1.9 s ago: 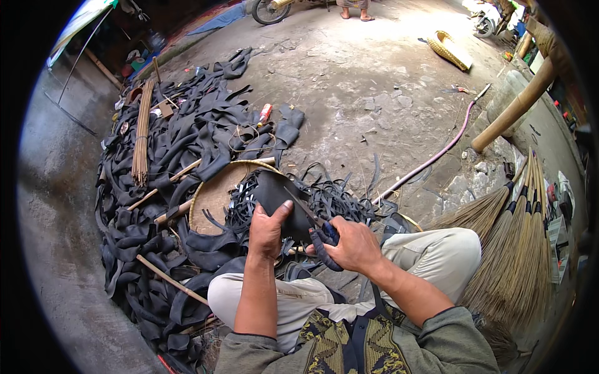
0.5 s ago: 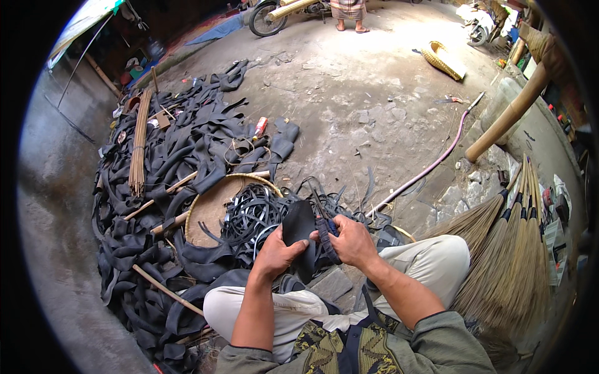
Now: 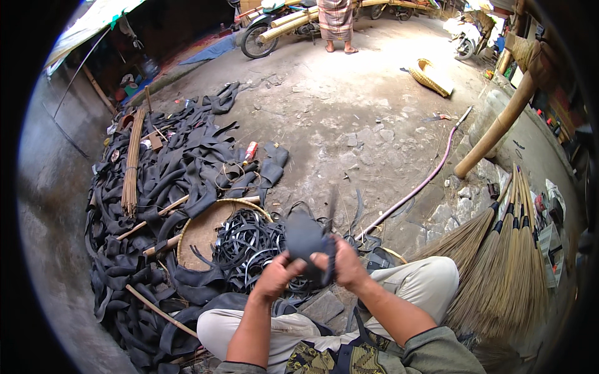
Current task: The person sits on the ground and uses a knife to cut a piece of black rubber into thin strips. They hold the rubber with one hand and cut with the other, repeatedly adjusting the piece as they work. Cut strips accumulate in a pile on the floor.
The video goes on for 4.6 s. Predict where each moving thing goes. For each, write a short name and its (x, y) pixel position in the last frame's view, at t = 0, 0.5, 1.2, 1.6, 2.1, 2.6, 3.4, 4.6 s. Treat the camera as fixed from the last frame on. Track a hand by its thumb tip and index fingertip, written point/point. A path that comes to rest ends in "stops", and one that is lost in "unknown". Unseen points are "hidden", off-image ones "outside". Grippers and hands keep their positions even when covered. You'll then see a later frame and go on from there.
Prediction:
wide black rubber piece: (304, 239) (346, 249) (251, 231) (246, 229) (258, 231) (267, 235) (274, 236) (281, 239)
scissors with dark wrapped handles: (329, 234) (409, 205) (308, 263) (307, 268) (305, 268) (306, 266) (306, 263) (308, 259)
left hand: (304, 260)/(306, 253) (307, 292)/(317, 282) (259, 240)/(247, 225) (259, 238)/(247, 227) (272, 242)/(262, 230) (278, 244)/(270, 231) (287, 247)/(279, 231) (291, 249)/(285, 239)
right hand: (314, 255)/(318, 245) (392, 199)/(391, 204) (304, 276)/(310, 272) (305, 286)/(310, 284) (304, 282)/(307, 284) (301, 280)/(307, 281) (300, 279)/(309, 281) (299, 274)/(309, 273)

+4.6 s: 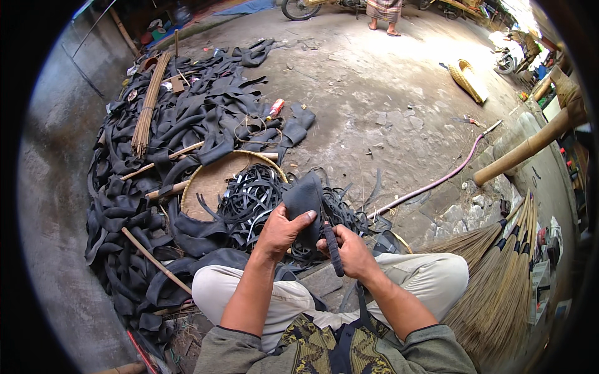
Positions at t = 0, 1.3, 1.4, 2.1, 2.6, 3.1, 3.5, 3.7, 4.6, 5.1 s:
wide black rubber piece: (303, 200) (299, 194) (301, 195) (304, 198) (302, 196) (300, 197) (297, 198) (295, 197) (295, 199) (293, 189)
left hand: (313, 213)/(307, 201) (309, 210)/(304, 194) (311, 212)/(306, 196) (314, 216)/(311, 201) (312, 215)/(307, 198) (310, 215)/(305, 197) (310, 216)/(308, 201) (307, 213)/(304, 197) (309, 218)/(305, 197) (307, 216)/(300, 191)

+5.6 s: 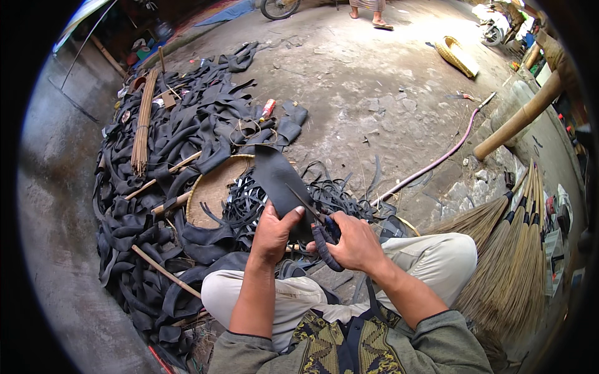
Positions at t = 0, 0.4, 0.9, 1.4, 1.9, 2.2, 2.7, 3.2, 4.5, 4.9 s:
wide black rubber piece: (280, 185) (274, 186) (276, 191) (284, 189) (282, 192) (276, 193) (288, 197) (298, 206) (356, 216) (348, 210)
scissors with dark wrapped handles: (318, 223) (319, 228) (319, 230) (321, 227) (319, 227) (316, 227) (322, 224) (327, 218) (408, 176) (406, 185)
left hand: (300, 208)/(293, 191) (290, 200)/(284, 185) (288, 199)/(281, 187) (300, 205)/(294, 191) (298, 204)/(290, 192) (289, 200)/(284, 189) (299, 207)/(294, 192) (309, 220)/(304, 201) (341, 236)/(341, 236) (316, 228)/(324, 223)
right hand: (308, 246)/(333, 225) (311, 250)/(337, 234) (311, 251)/(336, 237) (312, 246)/(337, 232) (311, 252)/(338, 232) (311, 253)/(336, 235) (319, 244)/(339, 230) (317, 237)/(342, 226) (390, 177)/(392, 176) (414, 166)/(406, 171)

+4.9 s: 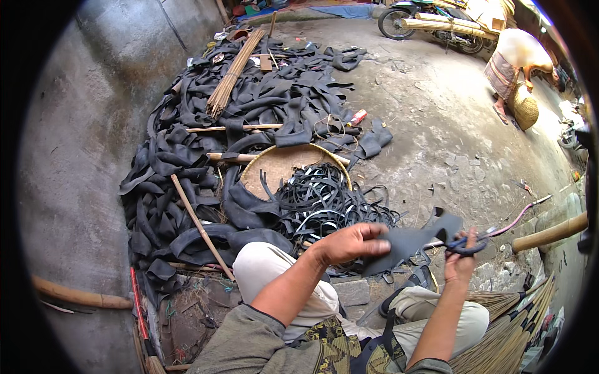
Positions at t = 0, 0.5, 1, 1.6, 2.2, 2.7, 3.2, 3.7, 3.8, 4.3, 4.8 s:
wide black rubber piece: (409, 243) (354, 193) (353, 190) (361, 197) (366, 203) (375, 212) (381, 215) (382, 213) (381, 211) stops
scissors with dark wrapped handles: (459, 244) (392, 243) (376, 248) (381, 248) (384, 247) (389, 245) (391, 241) (391, 241) (390, 241) stops
left hand: (386, 246)/(392, 245) (360, 199)/(356, 190) (361, 202)/(354, 191) (370, 210)/(363, 197) (375, 217)/(370, 199) (382, 229)/(381, 210) (385, 232)/(386, 213) (386, 230)/(385, 209) (383, 224)/(382, 207) (381, 222)/(381, 207) (381, 220)/(381, 207)
right hand: (473, 230)/(464, 232) (376, 257)/(381, 255) (367, 265)/(369, 265) (375, 257)/(372, 265) (374, 257)/(376, 264) (376, 255)/(376, 260) (378, 250)/(379, 258) (377, 252)/(378, 257) (376, 253)/(378, 260) (376, 256)/(378, 261) (372, 259)/(376, 261)

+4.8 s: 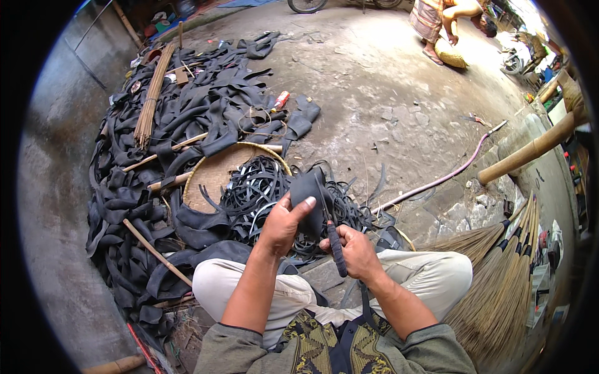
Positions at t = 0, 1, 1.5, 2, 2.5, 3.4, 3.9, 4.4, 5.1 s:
wide black rubber piece: (307, 192) (310, 194) (310, 194) (310, 192) (308, 192) (305, 192) (307, 192) (293, 194) (300, 193)
scissors with dark wrapped handles: (330, 223) (331, 223) (332, 224) (331, 223) (331, 223) (327, 224) (328, 224) (317, 234) (322, 232)
left hand: (313, 202)/(312, 188) (320, 209)/(316, 189) (319, 208)/(317, 190) (319, 210)/(317, 190) (317, 208)/(315, 189) (315, 210)/(313, 189) (315, 212)/(314, 190) (297, 197)/(295, 183) (306, 205)/(305, 190)

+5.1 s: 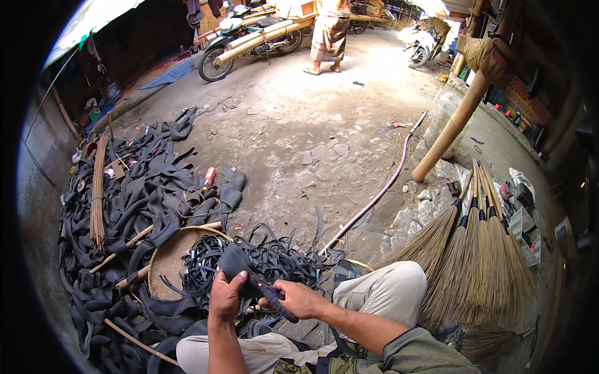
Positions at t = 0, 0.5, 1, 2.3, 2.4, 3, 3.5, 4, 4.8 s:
wide black rubber piece: (236, 264) (235, 262) (228, 263) (236, 254) (234, 253) (235, 261) (241, 269) (246, 275) (283, 270)
scissors with dark wrapped handles: (267, 290) (272, 287) (269, 289) (268, 285) (270, 285) (268, 288) (269, 283) (271, 281) (310, 242)
left hand: (243, 272)/(239, 260) (245, 269)/(239, 255) (237, 266)/(234, 254) (251, 276)/(243, 256) (250, 275)/(243, 255) (243, 270)/(237, 256) (251, 275)/(243, 256) (256, 282)/(246, 254) (283, 286)/(287, 281)
right hand: (259, 303)/(273, 299) (263, 300)/(271, 299) (269, 307)/(277, 302) (261, 303)/(282, 286) (264, 305)/(286, 290) (263, 305)/(289, 290) (267, 305)/(289, 288) (267, 299)/(288, 287) (292, 262)/(295, 250)

